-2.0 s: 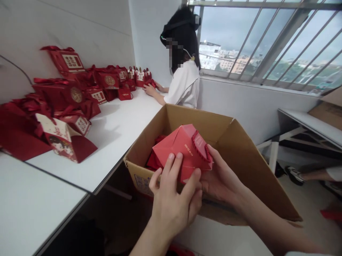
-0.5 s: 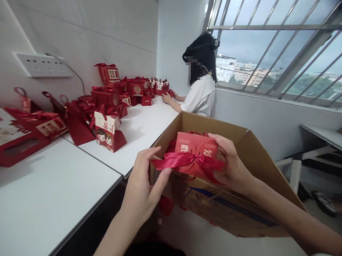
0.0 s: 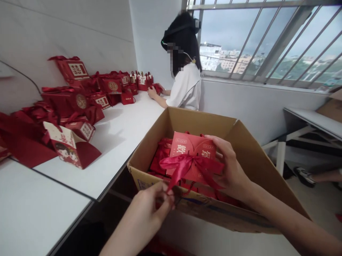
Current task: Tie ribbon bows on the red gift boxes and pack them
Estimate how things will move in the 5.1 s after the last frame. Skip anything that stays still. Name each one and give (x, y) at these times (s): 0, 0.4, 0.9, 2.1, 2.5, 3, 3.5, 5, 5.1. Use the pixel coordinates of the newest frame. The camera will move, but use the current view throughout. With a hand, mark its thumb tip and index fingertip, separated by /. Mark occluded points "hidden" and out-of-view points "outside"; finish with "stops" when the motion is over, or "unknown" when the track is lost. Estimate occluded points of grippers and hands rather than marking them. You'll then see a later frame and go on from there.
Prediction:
red gift box with gold characters and satin bow: (193, 157) (189, 162) (186, 169) (182, 177) stops
left hand: (167, 188)/(168, 194) (178, 155)/(173, 144) (169, 158)/(174, 165) (156, 165)/(161, 173) (135, 153)/(141, 159) (161, 176)/(154, 186) (157, 179)/(154, 195) (176, 181)/(169, 188) (177, 183)/(171, 186)
right hand: (202, 174)/(214, 141) (198, 176)/(206, 144) (198, 183)/(202, 150) (201, 183)/(199, 154) (200, 184)/(199, 155) (199, 184)/(202, 153) (200, 184)/(202, 154) (199, 187)/(198, 160) (199, 187)/(198, 160)

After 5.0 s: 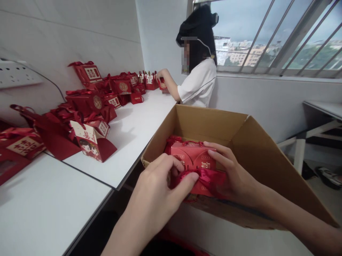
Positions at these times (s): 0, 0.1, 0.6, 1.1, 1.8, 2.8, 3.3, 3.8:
red gift box with gold characters and satin bow: (195, 168) (195, 168) (196, 169) (196, 168) (236, 139) (205, 161) hidden hidden
left hand: (188, 170)/(182, 177) (190, 173)/(184, 176) (182, 165)/(176, 180) (163, 167)/(161, 174) (197, 187)/(200, 177) (191, 186)/(195, 178) (197, 191)/(197, 174) (137, 248)/(136, 218)
right hand: (210, 178)/(210, 152) (209, 178)/(209, 152) (208, 179)/(209, 152) (212, 176)/(210, 151) (251, 139)/(244, 136) (210, 173)/(210, 154) unknown

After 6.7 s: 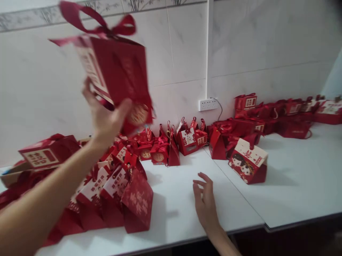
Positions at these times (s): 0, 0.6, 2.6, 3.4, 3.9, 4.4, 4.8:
red gift box with round gold emblem: (133, 114) (191, 196) hidden (187, 188) stops
red gift box with gold characters and cord handle: (113, 70) (194, 169) hidden (212, 165) stops
red and white gift bag with ribbon handle: hidden hidden (203, 210) (289, 168) (272, 145) hidden hidden
red and cream gift box with cartoon couple: (248, 161) (248, 161) (248, 161) (248, 161) (248, 161) (253, 157) (286, 159)
left hand: (128, 99)/(89, 77) (190, 201)/(173, 174) (181, 239)/(180, 236) (299, 198)/(283, 178) (234, 219)/(239, 215) (235, 221)/(241, 223) (235, 221)/(240, 222)
right hand: (195, 184)/(198, 176) (206, 194)/(219, 170) (220, 254)/(221, 190) (296, 175)/(325, 174) (273, 145)/(280, 142) (257, 163)/(270, 151) (289, 161)/(306, 153)

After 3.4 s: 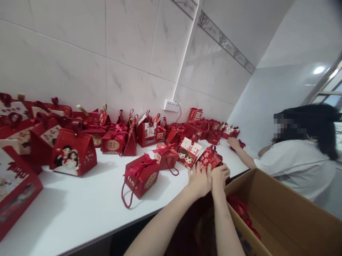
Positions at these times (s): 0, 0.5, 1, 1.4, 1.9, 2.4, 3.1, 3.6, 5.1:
red gift box with round gold emblem: (142, 176) (142, 176) (142, 176) (142, 176) (142, 176) (142, 176) (134, 171) (123, 169) (126, 173)
red and white gift bag with ribbon handle: (209, 159) (204, 145) hidden hidden hidden hidden hidden hidden hidden
red and cream gift box with cartoon couple: (189, 154) (189, 154) (192, 153) (208, 155) (212, 151) stops
left hand: (210, 176)/(205, 165) (175, 196)/(178, 193) (175, 198)/(178, 198) (175, 198)/(177, 198) (175, 199)/(178, 199) (176, 198)/(178, 199) (126, 152)/(131, 152) (114, 149)/(114, 153) (128, 156)/(130, 154)
right hand: (211, 163)/(221, 163) (204, 145)/(207, 144) (194, 156)/(202, 149) (209, 156)/(216, 152) (204, 157)/(206, 158) unknown

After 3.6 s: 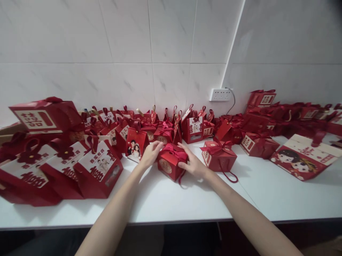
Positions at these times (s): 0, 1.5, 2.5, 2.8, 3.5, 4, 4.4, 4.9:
red gift box with round gold emblem: (172, 162) (174, 165) (177, 164) (176, 164) (176, 165) (176, 169) (176, 171) (184, 176)
left hand: (164, 143)/(164, 146) (176, 151)/(177, 149) (177, 157)/(176, 157) (178, 158)/(175, 158) (165, 153)/(160, 161) (164, 163)/(160, 175) (164, 164)/(160, 176) (156, 167)/(162, 169)
right hand: (178, 163)/(178, 143) (183, 156)/(188, 164) (165, 180)/(159, 202) (171, 185)/(164, 212) (179, 151)/(184, 158) (184, 159)/(190, 170) (187, 162)/(193, 173) (188, 188)/(194, 155)

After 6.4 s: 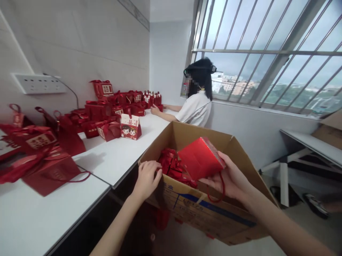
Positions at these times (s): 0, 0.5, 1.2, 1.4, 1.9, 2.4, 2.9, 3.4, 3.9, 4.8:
red gift box with round gold emblem: (201, 159) (195, 151) (200, 180) (192, 176) hidden hidden hidden hidden hidden hidden
red gift box with gold characters and cord handle: (51, 171) (51, 171) (51, 171) (51, 171) (58, 174) outside outside outside outside outside
left hand: (160, 169)/(162, 170) (159, 171)/(162, 172) (161, 171)/(164, 172) (161, 173)/(165, 172) (91, 228)/(96, 223) unknown
right hand: (213, 152)/(203, 154) (202, 163)/(201, 155) (214, 196)/(206, 183) (200, 169)/(197, 163) (43, 186)/(65, 149) outside outside outside unknown

